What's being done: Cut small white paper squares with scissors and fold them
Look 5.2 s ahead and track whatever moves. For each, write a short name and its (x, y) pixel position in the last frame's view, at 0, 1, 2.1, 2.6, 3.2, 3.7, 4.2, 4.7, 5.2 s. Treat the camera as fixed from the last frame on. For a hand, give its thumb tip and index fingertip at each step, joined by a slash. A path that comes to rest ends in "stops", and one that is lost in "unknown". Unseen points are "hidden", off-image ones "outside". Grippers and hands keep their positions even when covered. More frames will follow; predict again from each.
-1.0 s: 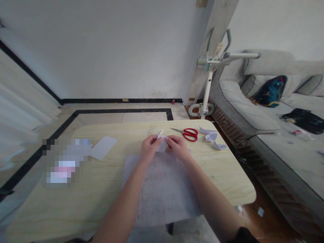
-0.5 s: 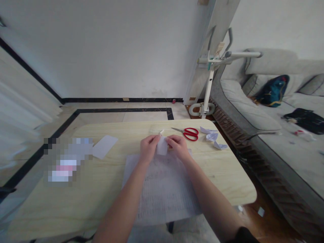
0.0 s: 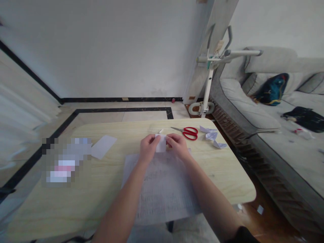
small white paper square: (161, 144) (159, 142) (159, 141) (157, 141) (158, 141) (158, 141) (158, 139) (163, 135) (158, 141)
right hand: (166, 138)/(164, 141) (166, 140)/(166, 142) (165, 141)/(165, 143) (162, 142)/(163, 145) (161, 145)/(164, 148) (161, 145)/(165, 149) (162, 143)/(164, 147) (166, 139)/(169, 143) (161, 144)/(163, 145)

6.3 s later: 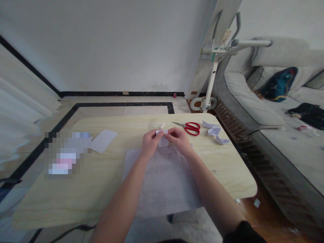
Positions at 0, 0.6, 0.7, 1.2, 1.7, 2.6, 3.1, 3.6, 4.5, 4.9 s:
small white paper square: (163, 138) (163, 139) (163, 139) (164, 139) (164, 139) (166, 140) (167, 140) (166, 137) (167, 135) (168, 134)
left hand: (164, 132)/(164, 132) (164, 132)/(165, 132) (164, 132)/(165, 133) (162, 131)/(164, 134) (160, 130)/(161, 137) (162, 132)/(162, 136) (164, 134)/(161, 141) (162, 132)/(161, 140) (163, 132)/(164, 137) (165, 133)/(164, 139)

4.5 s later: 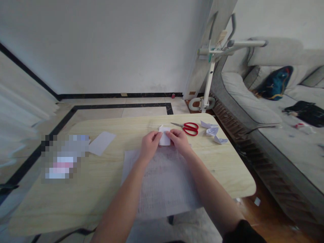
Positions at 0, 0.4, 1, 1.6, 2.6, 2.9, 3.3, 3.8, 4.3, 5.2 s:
small white paper square: (165, 136) (166, 135) (166, 134) (167, 134) (161, 135) (162, 135) (161, 129) (161, 132) (161, 131) (154, 130)
left hand: (162, 133)/(162, 138) (163, 134)/(163, 140) (164, 135)/(165, 138) (166, 135)/(166, 140) (157, 130)/(157, 131) (157, 130)/(158, 134) (159, 131)/(159, 134) (167, 135)/(167, 145) (162, 131)/(164, 142) (157, 131)/(159, 134)
right hand: (167, 132)/(169, 139) (168, 131)/(170, 138) (169, 130)/(172, 137) (169, 130)/(171, 136) (163, 136)/(168, 142) (164, 135)/(168, 140) (167, 132)/(167, 135) (169, 130)/(169, 134) (169, 131)/(171, 135) (184, 128)/(183, 126)

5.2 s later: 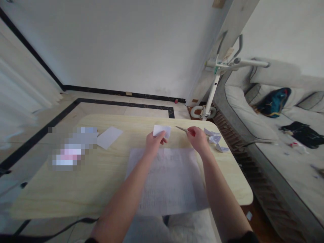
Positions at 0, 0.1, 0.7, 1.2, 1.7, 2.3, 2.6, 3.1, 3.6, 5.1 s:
small white paper square: (162, 131) (163, 131) (160, 128) (158, 125) (152, 125) (156, 124) (156, 125) (158, 126) (158, 125) (157, 131)
red-handled scissors: (186, 131) (191, 133) (193, 134) (188, 129) (169, 135) (171, 140) (169, 141) (168, 142) (169, 141) (172, 144)
left hand: (165, 132)/(165, 135) (165, 133)/(165, 136) (162, 131)/(162, 131) (161, 130)/(161, 130) (157, 127)/(158, 128) (160, 128)/(159, 129) (160, 128)/(159, 129) (161, 130)/(161, 131) (163, 130)/(162, 130) (166, 137)/(163, 141)
right hand: (189, 133)/(188, 131) (192, 135)/(191, 132) (195, 137)/(199, 137) (189, 136)/(190, 132) (169, 142)/(168, 137) (166, 147)/(166, 142) (165, 148)/(165, 145) (165, 148)/(164, 147) (167, 146)/(164, 147) (172, 151)/(168, 150)

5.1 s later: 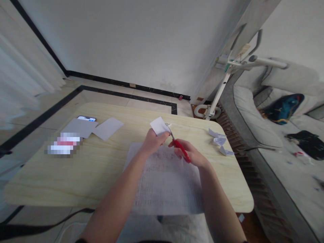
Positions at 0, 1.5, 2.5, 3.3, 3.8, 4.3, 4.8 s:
small white paper square: (159, 126) (162, 127) (175, 137) (174, 143) (175, 143) (174, 145) (174, 147)
red-handled scissors: (176, 143) (180, 144) (188, 149) stops
left hand: (168, 134)/(165, 138) (171, 130)/(171, 133) (172, 132)/(172, 136) (176, 138)/(176, 137) (176, 138)/(177, 137) (176, 137)/(177, 140) (178, 138)/(179, 140)
right hand: (174, 149)/(170, 148) (180, 135)/(178, 134) (182, 134)/(182, 136) (180, 138)/(181, 138) (181, 137)/(181, 137) (180, 139)/(179, 139) (179, 139)/(177, 138)

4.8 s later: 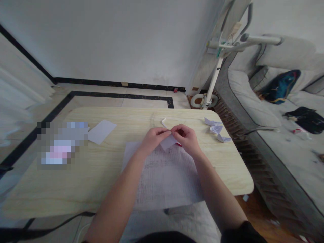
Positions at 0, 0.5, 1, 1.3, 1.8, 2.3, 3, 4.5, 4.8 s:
small white paper square: (169, 141) (170, 142) (171, 139) (174, 135) (174, 135) (168, 133) (169, 135) stops
left hand: (172, 132)/(173, 134) (172, 132)/(173, 133) (171, 133)/(172, 134) (171, 133)/(172, 135) (171, 132)/(173, 134) (168, 128)/(167, 128) (169, 130)/(170, 130) stops
right hand: (173, 133)/(171, 132) (174, 132)/(173, 132) (175, 129)/(175, 131) (178, 127)/(178, 129) (178, 126)/(178, 129) (177, 127)/(177, 130) (174, 132)/(173, 130) stops

